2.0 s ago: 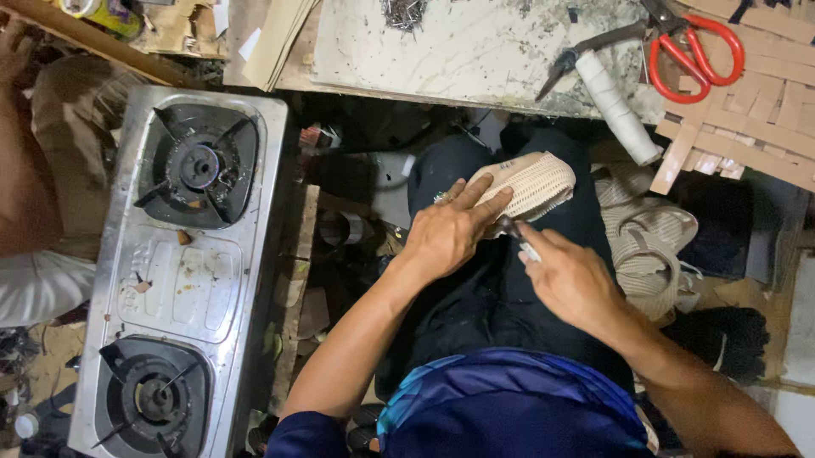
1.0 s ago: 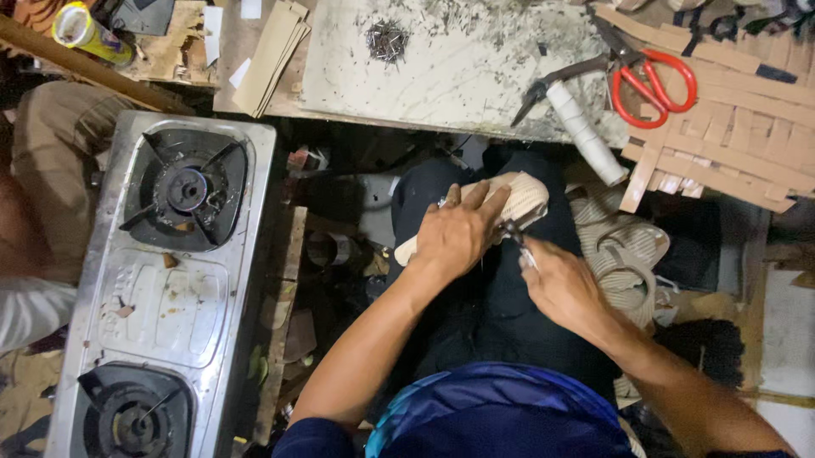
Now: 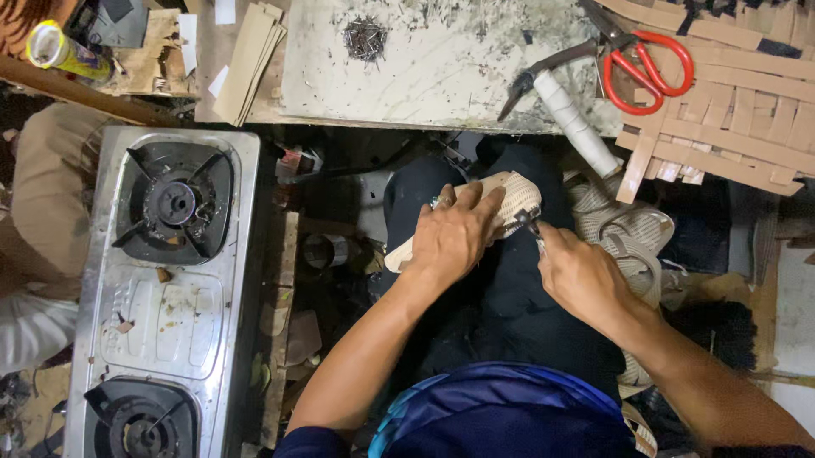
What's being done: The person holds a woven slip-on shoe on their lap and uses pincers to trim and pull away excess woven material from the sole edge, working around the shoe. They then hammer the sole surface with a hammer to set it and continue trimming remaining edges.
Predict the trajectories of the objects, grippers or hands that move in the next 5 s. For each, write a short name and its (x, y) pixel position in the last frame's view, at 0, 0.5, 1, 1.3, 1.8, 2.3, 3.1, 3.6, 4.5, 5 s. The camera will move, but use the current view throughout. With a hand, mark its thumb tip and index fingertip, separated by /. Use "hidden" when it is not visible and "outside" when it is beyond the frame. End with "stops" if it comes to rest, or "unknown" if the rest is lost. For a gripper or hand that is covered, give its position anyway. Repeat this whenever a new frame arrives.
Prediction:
beige woven slip-on shoe: (490, 207) (492, 209) (491, 208) (474, 213) stops
metal pincers with white-wrapped handles: (535, 230) (528, 228) (550, 227) (524, 236) (519, 257) (479, 248) (485, 250) (479, 253) stops
left hand: (497, 225)/(496, 192) (489, 222)/(495, 183) (490, 221)/(494, 180) (451, 257)/(452, 198) (450, 257)/(442, 202) (448, 254)/(445, 198) (454, 255)/(445, 200) (452, 256)/(440, 202) (450, 256)/(434, 205) (451, 254)/(432, 205)
right hand: (545, 257)/(544, 228) (526, 242)/(539, 238) (535, 244)/(541, 239) (524, 255)/(532, 249) (503, 263)/(511, 247) (482, 264)/(499, 260) (483, 260)/(488, 249) (476, 262)/(483, 249) stops

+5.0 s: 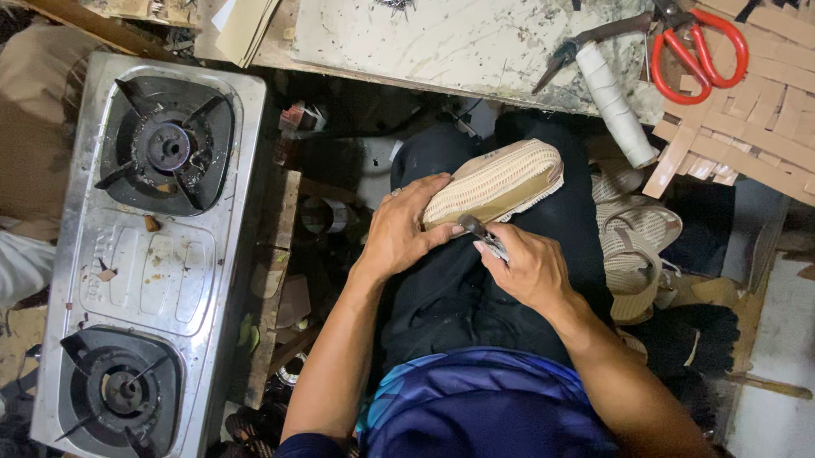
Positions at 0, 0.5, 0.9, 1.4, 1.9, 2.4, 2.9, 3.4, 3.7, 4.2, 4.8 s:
metal pincers with white-wrapped handles: (485, 238) (483, 237) (482, 237) (483, 238) (482, 237) (502, 226) (516, 227) (501, 224) (496, 224) (511, 225) (496, 233)
right hand: (480, 248)/(489, 228) (480, 246)/(489, 229) (479, 246)/(488, 227) (481, 246)/(488, 226) (478, 247)/(485, 225) (488, 240)/(501, 229) (504, 238)/(514, 231) (496, 239)/(508, 236) (491, 240)/(503, 236) (497, 237)/(509, 234) (487, 245)/(497, 231)

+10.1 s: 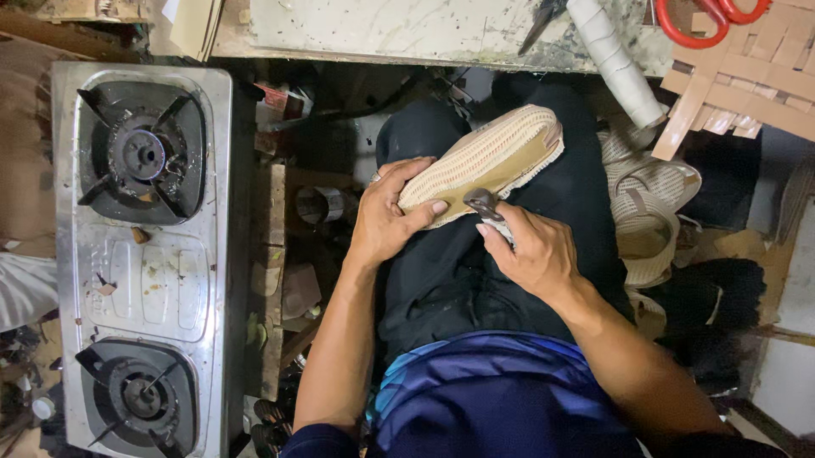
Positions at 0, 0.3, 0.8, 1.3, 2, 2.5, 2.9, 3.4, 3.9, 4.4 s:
beige woven slip-on shoe: (480, 164) (480, 164) (480, 163) (480, 161) (487, 158) (486, 159) (502, 149) (486, 140) (467, 153) (486, 161)
metal pincers with white-wrapped handles: (492, 214) (491, 214) (491, 215) (490, 214) (508, 207) (556, 212) (516, 239) (622, 237) (548, 225) (530, 237)
left hand: (440, 208)/(427, 165) (439, 209)/(428, 164) (439, 209)/(427, 164) (439, 206)/(427, 161) (446, 202)/(431, 158) (446, 200)/(436, 155) (512, 174)/(498, 113) (491, 126)/(453, 43) (428, 198)/(391, 176) (443, 215)/(444, 176)
right hand: (483, 227)/(492, 206) (484, 227)/(490, 205) (484, 228)/(489, 203) (481, 226)/(487, 200) (495, 220)/(509, 199) (539, 233)/(545, 183) (527, 258)/(502, 210) (597, 278)/(590, 194) (530, 249)/(534, 202) (516, 256)/(507, 207)

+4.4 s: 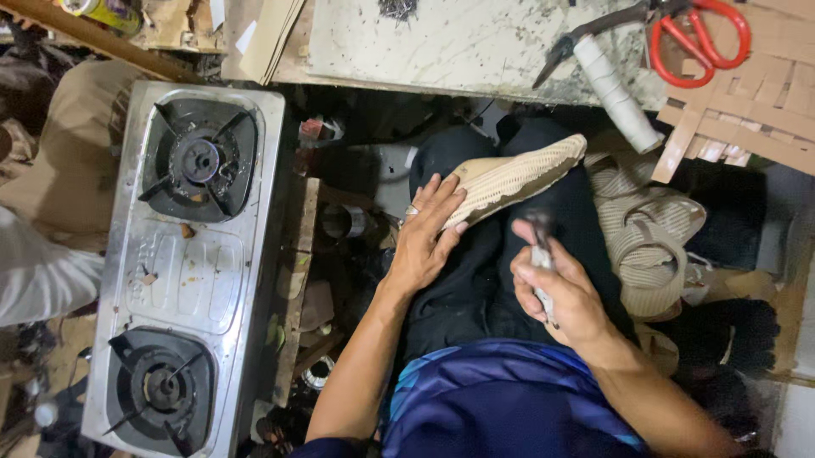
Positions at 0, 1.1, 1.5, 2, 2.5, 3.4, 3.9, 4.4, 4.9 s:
beige woven slip-on shoe: (502, 181) (512, 188) (520, 195) (510, 193) (507, 183) (514, 191) (518, 185) (523, 183) (531, 182)
metal pincers with white-wrapped handles: (541, 252) (494, 253) (507, 253) (542, 116) (511, 43) (522, 251) (507, 239) (539, 223) (548, 225)
left hand: (460, 228)/(463, 192) (461, 241)/(472, 206) (469, 237)/(479, 204) (481, 241)/(479, 202) (474, 229)/(477, 194) (480, 251)/(491, 213) (494, 212)/(499, 176) (488, 225)/(503, 179) (488, 216)/(502, 171)
right hand: (527, 268)/(520, 225) (492, 267)/(488, 256) (520, 265)/(505, 235) (555, 137)/(548, 104) (515, 68)/(519, 53) (524, 272)/(524, 236) (512, 260)/(513, 230) (538, 242)/(535, 217) (549, 246)/(548, 219)

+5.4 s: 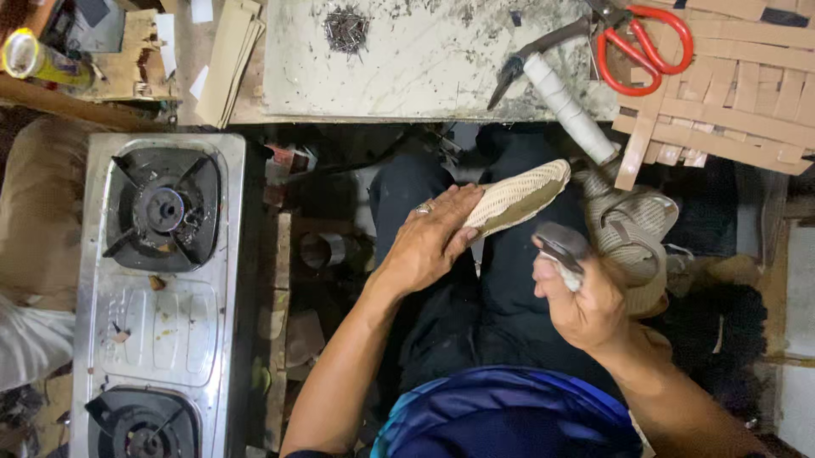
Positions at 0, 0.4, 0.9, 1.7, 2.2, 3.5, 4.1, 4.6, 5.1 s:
beige woven slip-on shoe: (507, 201) (502, 204) (487, 202) (493, 200) (474, 251) (504, 285) (507, 289) (501, 290) (499, 294)
metal pincers with white-wrapped handles: (562, 256) (533, 227) (513, 221) (481, 240) (587, 249) (538, 254) (553, 262) (542, 262) (545, 265)
left hand: (470, 233)/(478, 191) (470, 234)/(478, 193) (441, 250)/(438, 206) (433, 235)/(437, 208) (408, 247)/(421, 223) (513, 262)/(520, 193) (521, 266)/(522, 193) (510, 264)/(520, 202) (513, 252)/(517, 208)
right hand: (531, 255)/(534, 241) (536, 248)/(542, 236) (507, 234)/(516, 229) (483, 258)/(495, 251) (571, 244)/(564, 248) (582, 278)/(545, 233) (557, 285)/(550, 248) (555, 286)/(545, 239) (551, 290)/(542, 255)

